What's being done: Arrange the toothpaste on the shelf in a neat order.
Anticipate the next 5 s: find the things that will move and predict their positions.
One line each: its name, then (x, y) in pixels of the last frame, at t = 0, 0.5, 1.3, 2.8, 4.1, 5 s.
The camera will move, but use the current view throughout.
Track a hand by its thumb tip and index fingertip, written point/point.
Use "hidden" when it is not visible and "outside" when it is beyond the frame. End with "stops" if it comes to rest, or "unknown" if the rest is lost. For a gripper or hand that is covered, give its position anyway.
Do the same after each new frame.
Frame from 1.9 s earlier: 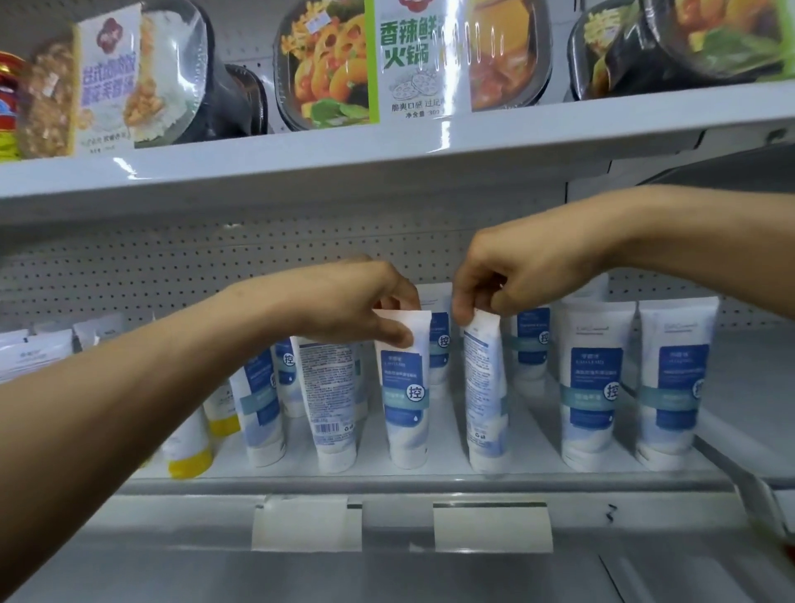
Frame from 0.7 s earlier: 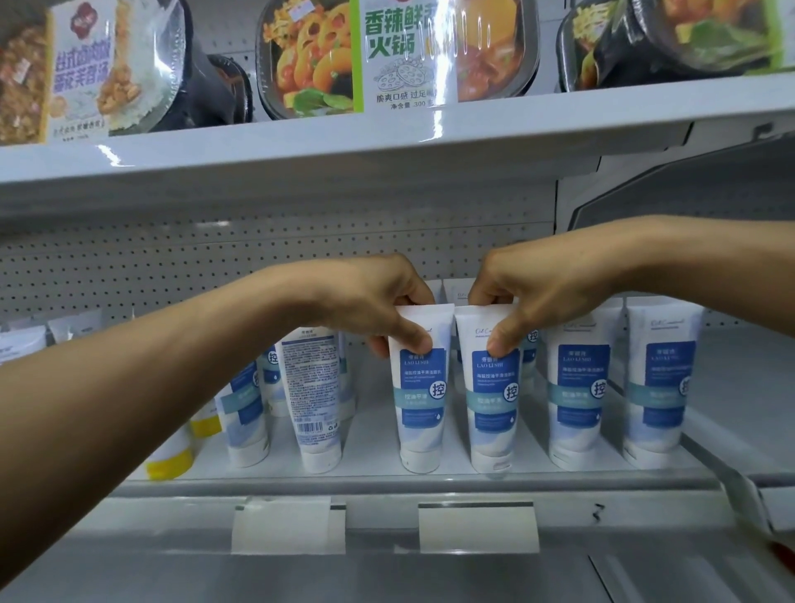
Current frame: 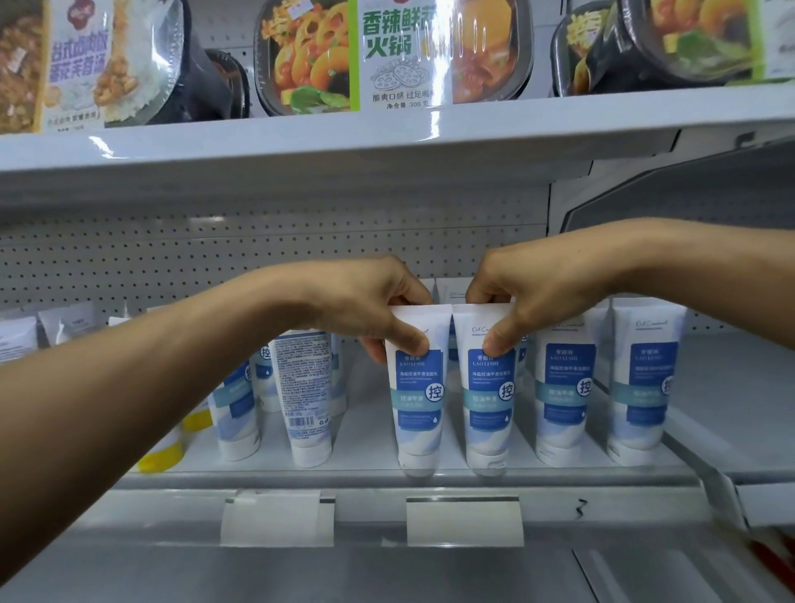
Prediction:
white and blue tube: (487, 388) (488, 389) (485, 386) (507, 390) stops
white and blue tube: hidden hidden hidden (314, 307) (363, 331) (359, 324)
white and blue tube: (419, 335) (419, 335) (419, 335) (419, 335) (422, 340) (432, 345)
left hand: (430, 348)/(435, 339) (426, 356)/(438, 343) (424, 358)/(424, 342) (316, 312)/(342, 298) (369, 312)/(378, 302) (356, 280)/(368, 268)
right hand: (481, 355)/(480, 344) (483, 363)/(482, 347) (477, 362)/(488, 343) (382, 276)/(374, 259) (390, 306)/(394, 304) (375, 286)/(371, 272)

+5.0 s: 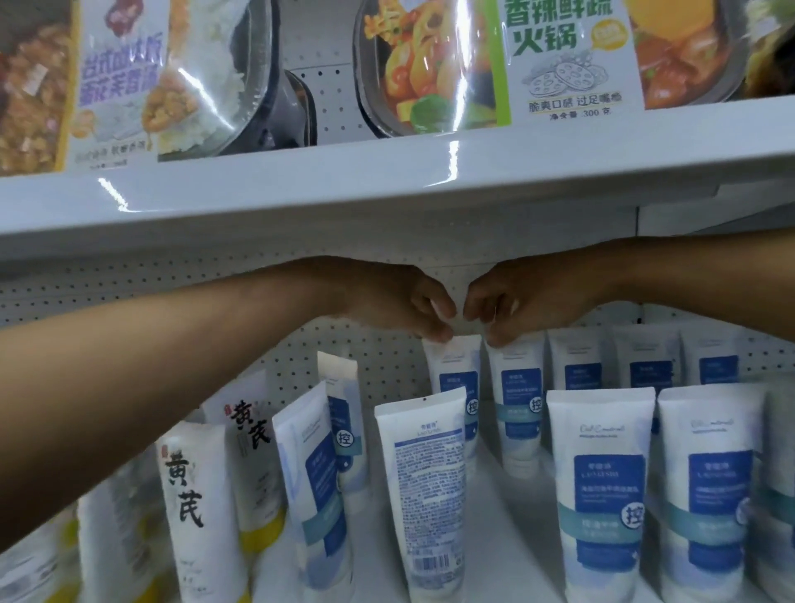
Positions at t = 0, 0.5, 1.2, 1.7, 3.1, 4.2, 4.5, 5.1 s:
white and blue tube: (427, 495) (427, 495) (427, 495) (427, 495) (451, 494) (484, 507) stops
white and blue tube: (314, 491) (314, 491) (314, 491) (314, 491) (329, 482) (378, 510) stops
white and blue tube: (344, 425) (354, 426) (396, 402) (394, 403) (400, 378) stops
white and blue tube: (456, 392) (453, 385) (456, 385) (453, 386) hidden (444, 345) stops
left hand: (457, 338)/(458, 318) (352, 399)/(362, 392) (409, 374)/(413, 360) (410, 373)/(413, 352) (328, 445)/(330, 421) (381, 471)/(390, 446) (384, 467)/(387, 446) (391, 468)/(393, 432)
right hand: (477, 344)/(462, 323) (433, 365)/(437, 360) (434, 367)/(436, 362) (430, 355)/(427, 344) (418, 448)/(396, 396) (461, 487)/(459, 463) stops

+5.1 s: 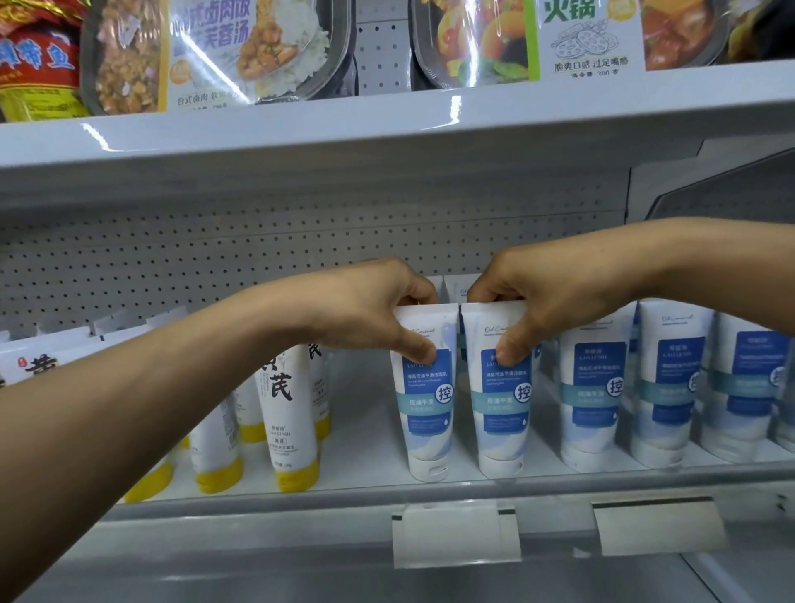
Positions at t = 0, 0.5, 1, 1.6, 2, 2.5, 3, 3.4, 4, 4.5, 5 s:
white and blue tube: (501, 389) (476, 379) stops
left hand: (437, 357)/(433, 335) (482, 333)/(467, 265) (556, 513)/(516, 434) (607, 532)/(535, 431) (606, 528)/(537, 431) (616, 519)/(561, 434) outside/(711, 430) outside/(702, 430) outside/(716, 448) outside/(788, 469) outside/(785, 440)
right hand: (491, 365)/(489, 348) (514, 299)/(493, 265) (670, 467)/(646, 446) (611, 513)/(564, 436) (614, 505)/(562, 442) (669, 496)/(622, 458) outside/(762, 441) (779, 503)/(721, 425) outside/(747, 449) outside/(780, 456) outside/(792, 452)

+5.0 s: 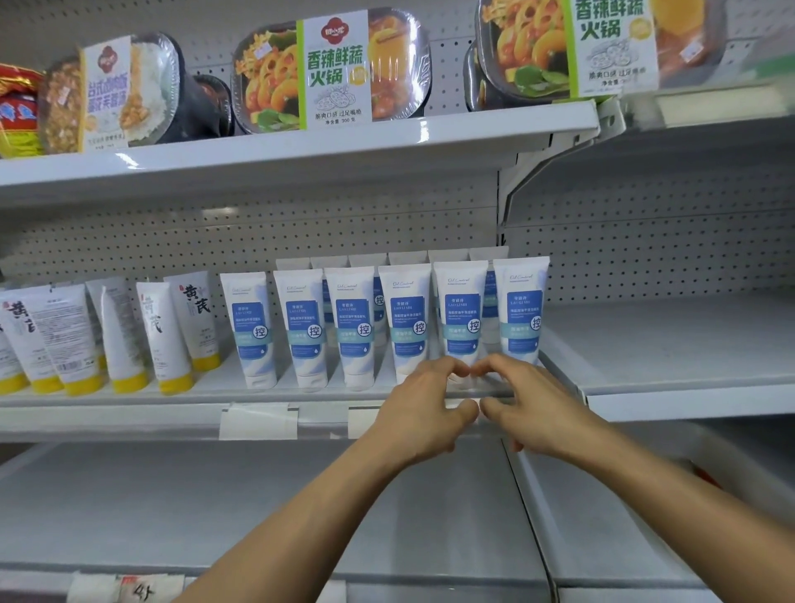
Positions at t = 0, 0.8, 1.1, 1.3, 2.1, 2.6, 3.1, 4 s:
white tube with yellow cap: (196, 320) (196, 320) (196, 320) (196, 320) (196, 320) (196, 320) (184, 283) (231, 288)
white tube with yellow cap: hidden hidden hidden hidden hidden (109, 281) (167, 289) (200, 304)
left hand: (477, 397)/(471, 367) (483, 400)/(476, 355) (479, 403)/(466, 356) (458, 399)/(451, 362) (116, 350)/(142, 330) (82, 255)/(110, 252) (155, 295)/(172, 291) (193, 285)/(201, 282)
right hand: (481, 401)/(468, 374) (507, 370)/(530, 346) (514, 379)/(535, 341) (523, 387)/(530, 359) (187, 314)/(191, 310) (161, 262)/(152, 253) (181, 292)/(183, 294) (229, 284)/(235, 281)

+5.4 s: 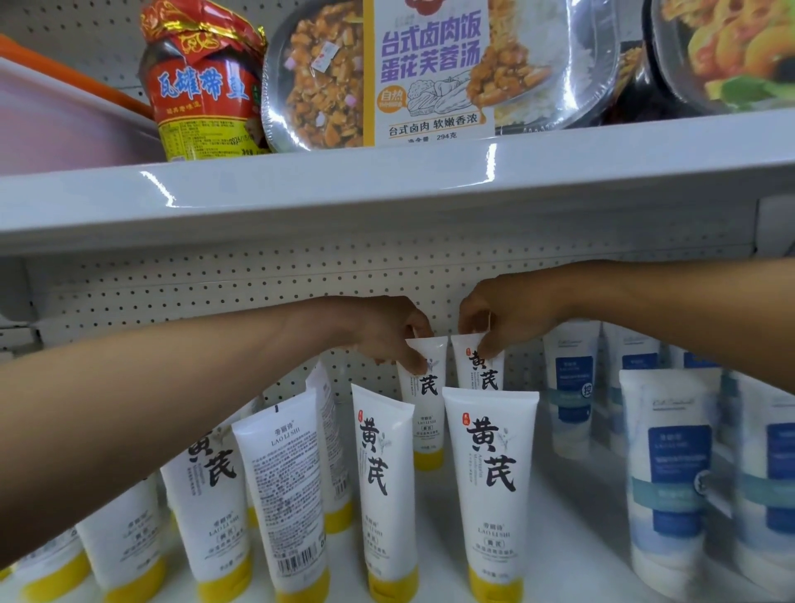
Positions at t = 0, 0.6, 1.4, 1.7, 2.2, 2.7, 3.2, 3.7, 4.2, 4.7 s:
white tube with yellow cap: (493, 494) (493, 500) (539, 494) (540, 494) (541, 495) (533, 488) (531, 485) (532, 483) (545, 479) (545, 479)
white tube with yellow cap: (388, 492) (388, 491) (448, 490) (446, 491) (448, 492) (451, 487) (447, 489) (444, 489) (451, 480) (451, 480)
white tube with yellow cap: (425, 400) (493, 383) (493, 383) (493, 383) (493, 383) (493, 383) (493, 383) (493, 383) (493, 383) (414, 400)
white tube with yellow cap: (332, 448) (332, 448) (332, 448) (332, 448) (332, 448) (332, 448) (332, 448) (332, 448) (332, 448) (354, 435)
left hand: (427, 368)/(429, 351) (382, 471)/(417, 436) (476, 457)/(471, 447) (471, 457)/(466, 449) (476, 467)/(468, 448) (474, 463)/(461, 444) (466, 465)/(460, 444) (464, 466)/(458, 445) (338, 322)/(376, 330) (343, 399)/(351, 395)
right hand: (475, 356)/(465, 341) (476, 469)/(476, 443) (532, 467)/(520, 447) (539, 469)/(523, 450) (539, 478)/(515, 446) (527, 470)/(512, 451) (525, 466)/(510, 445) (528, 464)/(516, 443) (466, 350)/(473, 369) (400, 358)/(393, 335)

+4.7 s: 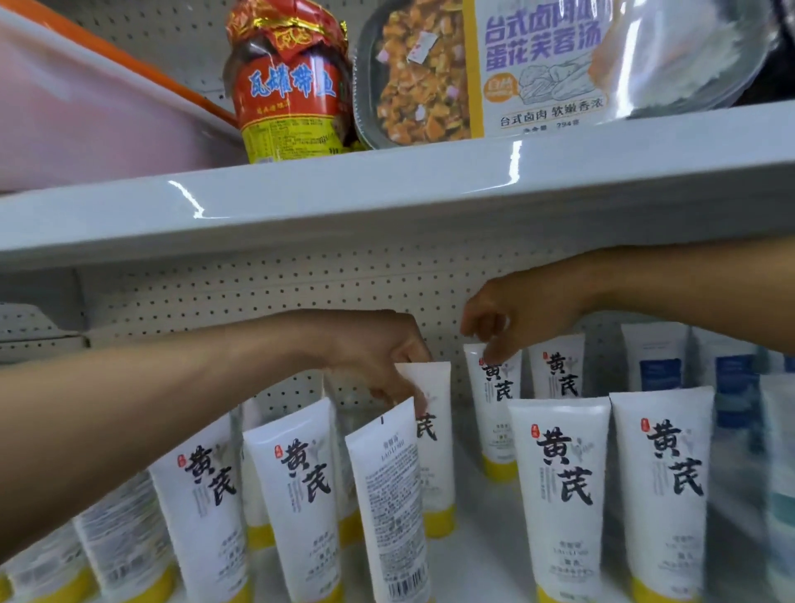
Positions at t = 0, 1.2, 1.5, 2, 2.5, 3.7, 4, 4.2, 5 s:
white tube with yellow cap: (393, 504) (393, 504) (393, 504) (393, 504) (393, 504) (424, 504) (445, 497) (455, 502) (461, 503)
white tube with yellow cap: (497, 408) (490, 407) (488, 407) (487, 410) (489, 413) (505, 506) stops
white tube with yellow cap: (430, 445) (438, 411) (437, 412) (438, 414) (439, 411) (441, 376) hidden hidden hidden
left hand: (425, 407)/(432, 403) (438, 384)/(443, 369) (437, 386)/(443, 370) (441, 393)/(448, 373) (446, 391)/(449, 369) (440, 486)/(443, 464) (469, 466)/(458, 452) (484, 467)/(472, 463) (492, 483)/(483, 452)
right hand: (480, 364)/(463, 339) (474, 379)/(478, 374) (474, 381)/(480, 375) (466, 371)/(459, 360) (474, 380)/(471, 371) (540, 496)/(533, 463) stops

